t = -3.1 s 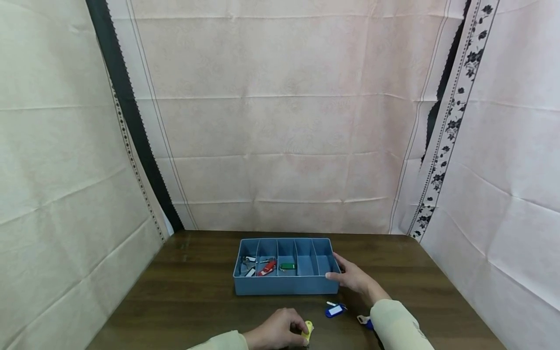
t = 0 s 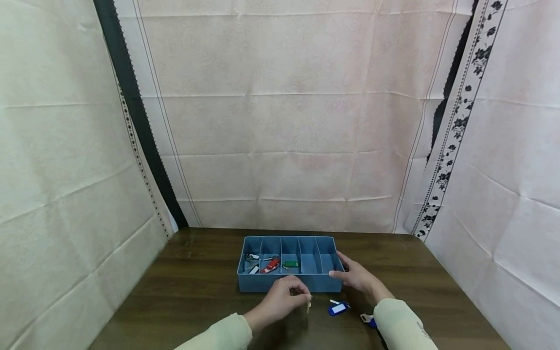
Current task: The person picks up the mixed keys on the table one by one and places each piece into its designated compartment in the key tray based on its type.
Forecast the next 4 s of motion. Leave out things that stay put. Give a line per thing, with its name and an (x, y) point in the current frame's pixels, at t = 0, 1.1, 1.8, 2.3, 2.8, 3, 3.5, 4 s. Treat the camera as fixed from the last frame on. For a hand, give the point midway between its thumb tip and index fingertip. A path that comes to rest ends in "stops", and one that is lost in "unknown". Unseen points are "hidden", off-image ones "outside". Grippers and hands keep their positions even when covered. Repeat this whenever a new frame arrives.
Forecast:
key with yellow tag: (309, 306) (311, 281) (314, 265) (310, 252) (308, 244) (308, 243) (310, 244) (309, 269)
left hand: (309, 297) (311, 268) (314, 253) (310, 243) (308, 233) stops

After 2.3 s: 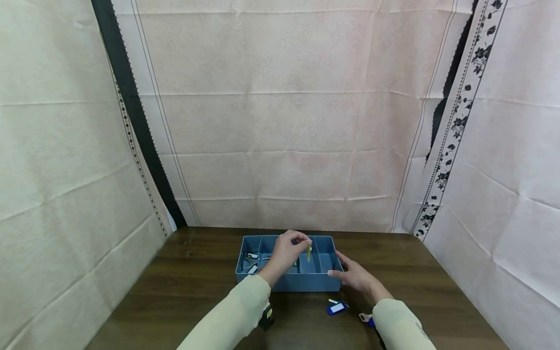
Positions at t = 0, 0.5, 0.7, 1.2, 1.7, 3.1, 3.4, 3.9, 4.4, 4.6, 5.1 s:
key with yellow tag: (309, 252) (307, 243) (306, 243) (309, 244) (308, 268) stops
left hand: (309, 242) (307, 233) (307, 231) (310, 234) (307, 235) (265, 248) (264, 253) (257, 257) (248, 259) stops
right hand: (330, 260) (330, 260) (330, 260) (330, 260) (329, 261) (331, 261) (331, 261) (347, 265) (358, 271) (359, 274) (362, 291)

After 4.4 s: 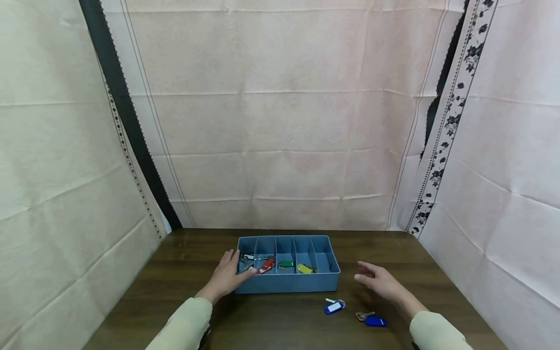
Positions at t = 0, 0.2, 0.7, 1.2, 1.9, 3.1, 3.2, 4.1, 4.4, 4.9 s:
key with blue tag: (373, 319) (373, 319) (373, 319) (373, 319) (366, 319) (358, 293) (357, 288) (349, 256) (344, 249) (333, 239)
right hand: (354, 270) (355, 272) (358, 290) (362, 309) (361, 317) (359, 287) (358, 282) (350, 247) (345, 239) (334, 229)

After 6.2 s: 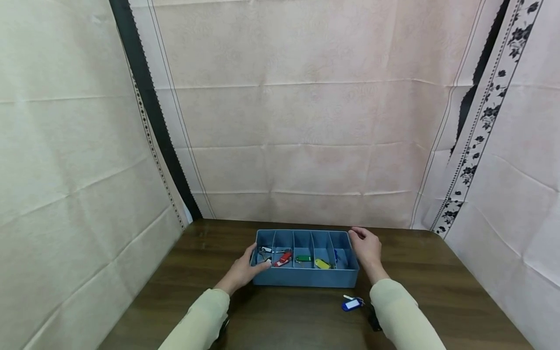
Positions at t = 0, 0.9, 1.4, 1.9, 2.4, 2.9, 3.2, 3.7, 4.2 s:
right hand: (350, 229) (367, 242) (371, 255) (368, 269) (365, 287) (364, 299) (360, 303) stops

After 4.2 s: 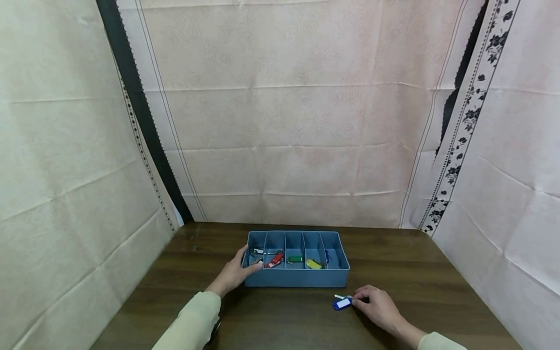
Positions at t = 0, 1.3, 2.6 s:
key with blue tag and white label: (343, 302) (358, 283) (343, 243)
right hand: (350, 303) (361, 275) (347, 233)

